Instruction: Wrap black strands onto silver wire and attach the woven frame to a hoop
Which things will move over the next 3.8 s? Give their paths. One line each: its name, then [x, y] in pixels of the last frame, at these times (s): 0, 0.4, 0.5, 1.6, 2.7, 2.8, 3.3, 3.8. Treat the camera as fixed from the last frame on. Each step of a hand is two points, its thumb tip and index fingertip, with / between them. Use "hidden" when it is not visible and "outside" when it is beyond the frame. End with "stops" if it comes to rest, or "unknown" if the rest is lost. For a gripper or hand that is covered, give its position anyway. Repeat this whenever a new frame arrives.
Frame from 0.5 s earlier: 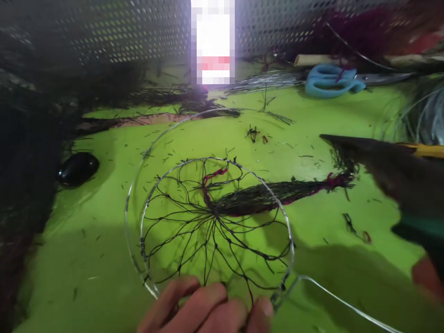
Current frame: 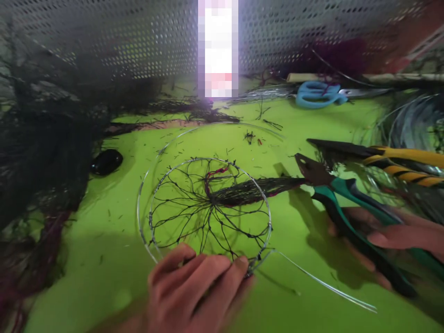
wire hoop frame with black woven net: [211, 207] [208, 215] [209, 216] [212, 224] [224, 247] [223, 249] [207, 221] [207, 221]
left hand: [246, 264]/[242, 265] [240, 272]/[236, 270] [240, 276]/[238, 274] [246, 289]/[246, 291] [205, 310]/[216, 294] [196, 309]/[217, 301] [217, 316]/[228, 291] [102, 273]/[117, 257]

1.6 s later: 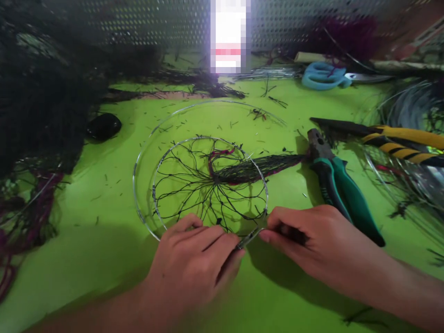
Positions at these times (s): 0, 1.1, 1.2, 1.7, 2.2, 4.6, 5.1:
wire hoop frame with black woven net: [211, 187] [222, 204] [221, 205] [205, 185] stops
left hand: [242, 245]/[241, 249] [201, 266]/[213, 250] [192, 264]/[213, 256] [213, 269]/[225, 245] [95, 231]/[110, 220] unknown
right hand: [261, 231]/[277, 245] [295, 216]/[281, 216] [293, 215]/[277, 218] [274, 175]/[255, 175] [283, 180]/[263, 164] unknown

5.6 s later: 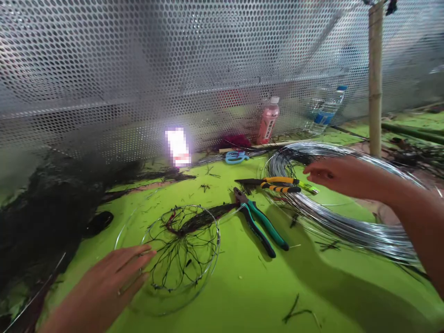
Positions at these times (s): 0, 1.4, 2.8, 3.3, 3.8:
green-handled pliers: [255, 217] hidden [254, 214] [284, 209] [259, 215]
short silver wire piece: hidden [206, 171] hidden [205, 181] [198, 227]
left hand: [144, 274]/[154, 258] [138, 273]/[153, 261] [192, 260]/[203, 258] [193, 221]/[202, 221] [197, 228]/[209, 225]
right hand: [299, 172]/[299, 169] [205, 170]/[204, 164] [255, 218]/[270, 215] [285, 225]/[275, 224] [262, 258]/[246, 220]

